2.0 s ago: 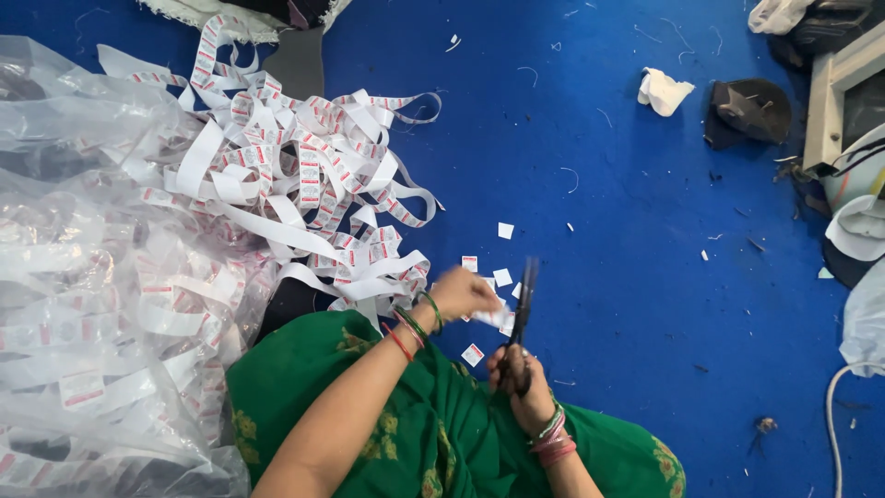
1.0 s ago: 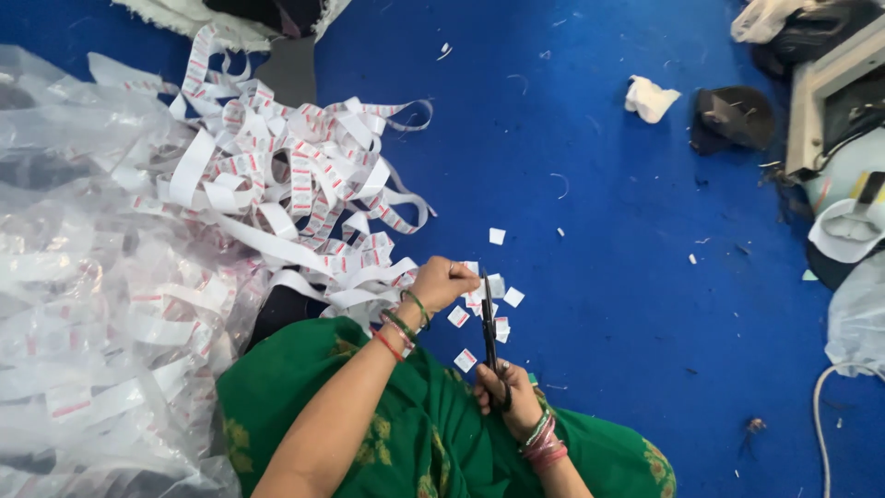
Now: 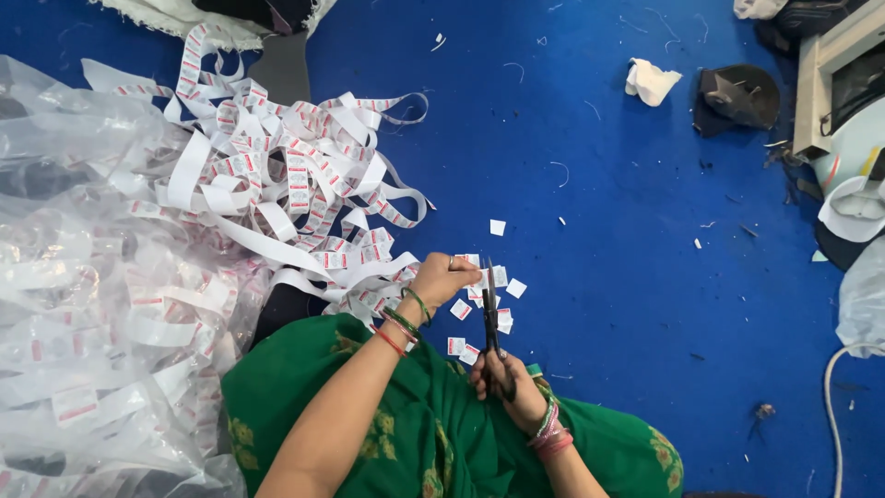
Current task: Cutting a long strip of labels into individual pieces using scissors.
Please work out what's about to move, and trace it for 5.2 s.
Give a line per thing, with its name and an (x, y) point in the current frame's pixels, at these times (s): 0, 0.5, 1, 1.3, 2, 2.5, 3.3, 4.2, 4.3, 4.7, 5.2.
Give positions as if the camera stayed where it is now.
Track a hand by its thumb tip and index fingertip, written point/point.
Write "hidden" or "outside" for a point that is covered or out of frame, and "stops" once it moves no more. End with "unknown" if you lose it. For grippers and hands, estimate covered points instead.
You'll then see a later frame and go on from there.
black-handled scissors: (491, 329) (507, 325) (507, 331) (491, 329) (546, 318) (495, 326) (540, 315) (497, 329) (513, 323) (529, 321) (490, 329)
long white label strip with red print: (484, 277) (485, 299) (481, 272) (483, 277) (491, 280) (485, 275) (487, 280) (480, 279) (483, 312) (481, 275) (482, 279)
left hand: (478, 275)/(478, 274) (485, 294)/(482, 289) (475, 271)/(475, 270) (478, 275)/(478, 275) (485, 290)/(486, 287) (478, 273)/(483, 269) (482, 289)/(485, 288) (478, 278)/(478, 275) (486, 297)/(485, 295) (477, 281)/(479, 277) (477, 277)/(477, 275)
right hand: (493, 352)/(479, 367) (495, 352)/(491, 364) (522, 345)/(495, 360) (492, 355)/(481, 370) (540, 332)/(521, 344) (496, 351)/(482, 364) (534, 333)/(516, 344) (490, 356)/(486, 368) (502, 347)/(493, 358) (531, 337)/(508, 351) (487, 356)/(479, 370)

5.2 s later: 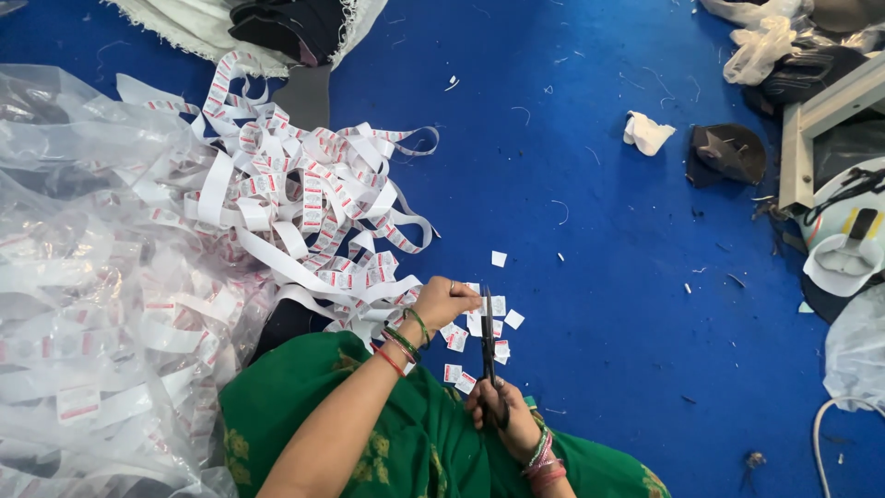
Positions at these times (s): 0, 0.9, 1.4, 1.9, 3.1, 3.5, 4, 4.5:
black-handled scissors: (488, 354) (530, 351) (490, 351) (556, 339) (540, 342) (493, 355) (489, 355) (535, 347)
long white label strip with red print: (484, 304) (486, 296) (486, 304) (500, 363) (497, 367) (473, 290) (482, 306) (482, 306)
left hand: (479, 302)/(479, 300) (478, 297)/(479, 295) (478, 299)/(479, 298) (497, 360)/(492, 362) (491, 360)/(494, 356) (469, 288)/(468, 287) (477, 305)/(476, 304) (479, 316)/(480, 320)
right hand: (485, 381)/(475, 395) (535, 363)/(510, 375) (486, 380)/(476, 392) (524, 363)/(518, 367) (513, 366)/(504, 373) (507, 371)/(476, 387) (483, 384)/(478, 396) (533, 364)/(514, 375)

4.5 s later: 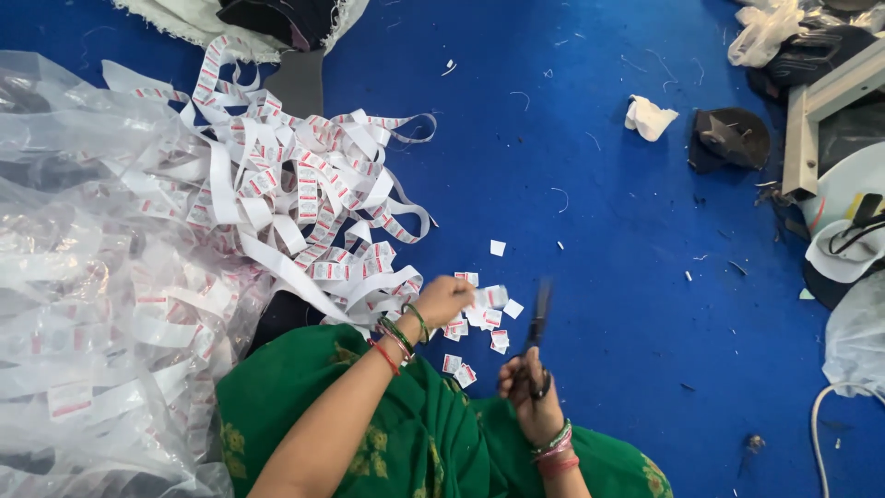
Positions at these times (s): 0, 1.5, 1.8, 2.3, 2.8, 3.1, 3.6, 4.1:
black-handled scissors: (535, 338) (490, 348) (497, 342) (497, 340) (497, 340) (499, 341) (496, 340) (564, 328)
long white label strip with red print: (481, 296) (478, 275) (492, 294) (492, 296) (491, 296) (492, 295) (492, 296) (505, 320)
left hand: (478, 306)/(480, 310) (469, 274)/(474, 272) (482, 289)/(489, 288) (485, 288)/(491, 288) (484, 289)/(489, 289) (484, 287)/(490, 288) (482, 292)/(489, 290) (493, 320)/(497, 321)
right hand: (533, 354)/(513, 365) (501, 367)/(472, 381) (500, 364)/(477, 377) (493, 368)/(479, 377) (488, 374)/(478, 380) (502, 367)/(478, 378) (491, 371)/(480, 381) (539, 348)/(528, 355)

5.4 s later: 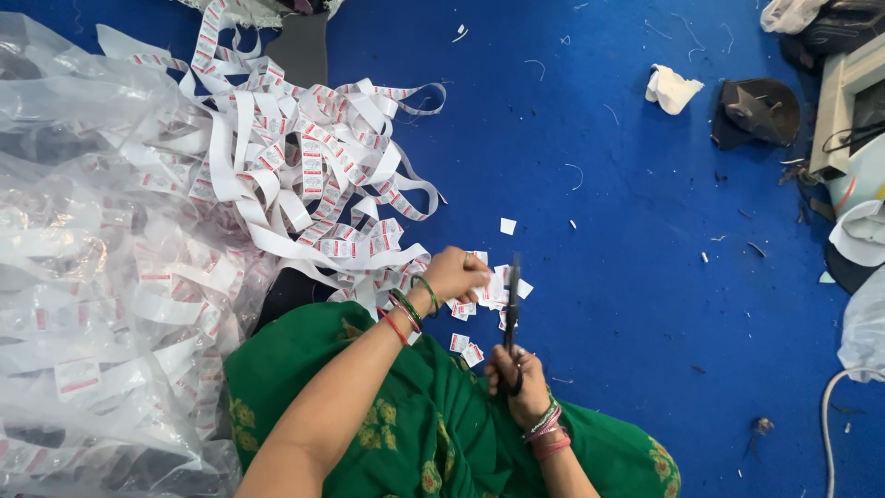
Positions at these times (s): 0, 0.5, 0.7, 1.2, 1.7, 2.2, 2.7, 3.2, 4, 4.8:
black-handled scissors: (510, 324) (516, 325) (494, 326) (513, 321) (510, 325) (497, 325) (603, 316) (635, 317) (509, 330) (536, 315)
long white label strip with red print: (491, 284) (490, 265) (489, 271) (492, 293) (491, 264) (492, 276) (526, 323) (490, 311) (483, 256) (490, 338)
left hand: (488, 280)/(492, 277) (481, 264)/(485, 260) (483, 265)/(485, 262) (492, 282)/(492, 280) (483, 265)/(485, 259) (488, 272)/(487, 272) (479, 319)/(476, 321) (226, 186)/(233, 143) (474, 256)/(480, 255) (500, 325)/(503, 320)
right hand: (499, 349)/(494, 360) (530, 339)/(495, 354) (502, 349)/(476, 362) (504, 348)/(495, 359) (523, 340)/(491, 356) (493, 355)/(486, 366) (589, 339)/(584, 345) (601, 354)/(602, 357) (517, 352)/(492, 369) (522, 343)/(510, 353)

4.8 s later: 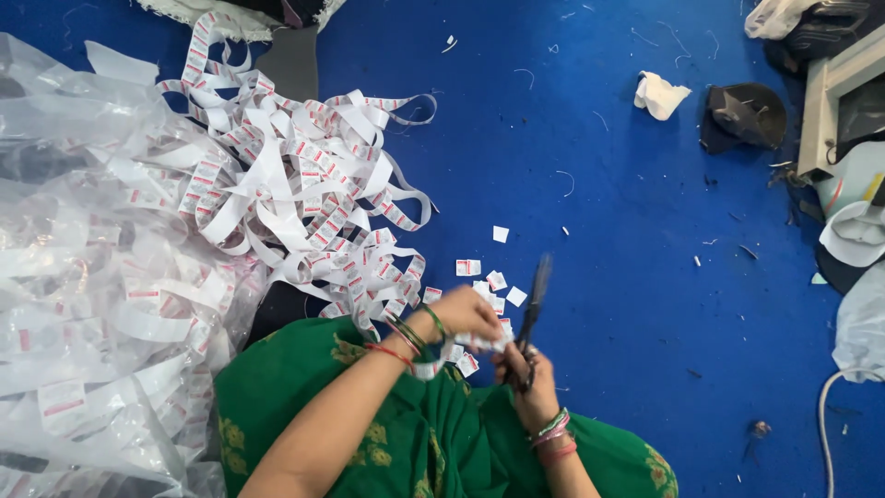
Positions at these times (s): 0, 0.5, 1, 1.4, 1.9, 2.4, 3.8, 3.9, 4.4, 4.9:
black-handled scissors: (530, 318) (494, 333) (506, 332) (545, 320) (496, 330) (550, 315) (536, 326) (510, 333) (488, 332) (565, 316)
long white label strip with red print: (484, 342) (480, 269) (479, 288) (488, 287) (489, 281) (507, 342) (488, 291) (486, 282) (480, 285) (499, 314)
left hand: (494, 329)/(497, 324) (474, 266)/(476, 265) (485, 287)/(486, 286) (490, 294)/(494, 291) (482, 275)/(485, 275) (505, 333)/(507, 332) (487, 292)/(486, 294) (479, 277)/(480, 276) (476, 280)/(477, 277) (490, 315)/(493, 314)
right hand: (516, 346)/(504, 356) (501, 355)/(478, 370) (500, 356)/(492, 369) (547, 336)/(520, 348) (493, 362)/(482, 372) (520, 345)/(518, 348) (538, 338)/(511, 353) (520, 349)/(489, 366) (487, 364)/(479, 377) (540, 338)/(526, 344)

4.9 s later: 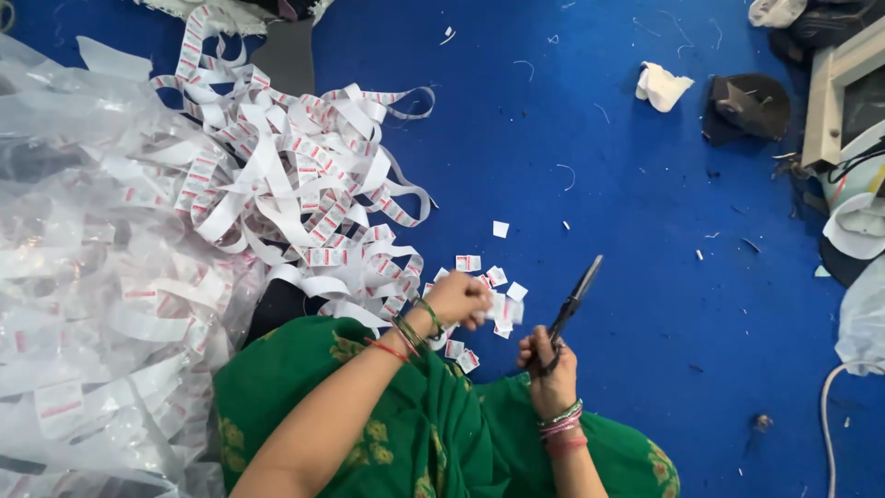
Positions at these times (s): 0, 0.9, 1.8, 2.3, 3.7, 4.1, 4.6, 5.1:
black-handled scissors: (568, 310) (520, 319) (492, 334) (570, 312) (528, 323) (493, 335) (517, 325) (509, 330)
long white label strip with red print: (502, 308) (484, 314) (485, 283) (507, 324) (484, 291) (484, 284) (478, 313) (478, 265)
left hand: (493, 309)/(495, 308) (490, 301)/(489, 298) (480, 279)/(480, 279) (496, 318)/(499, 318) (481, 292)/(482, 293) (479, 277)/(477, 279) (491, 305)/(490, 306) (474, 264)/(474, 262)
right hand: (544, 332)/(529, 339) (503, 348)/(499, 360) (489, 360)/(482, 376) (538, 336)/(529, 340) (532, 338)/(507, 353) (493, 361)/(480, 375) (501, 351)/(497, 364) (518, 345)/(487, 361)

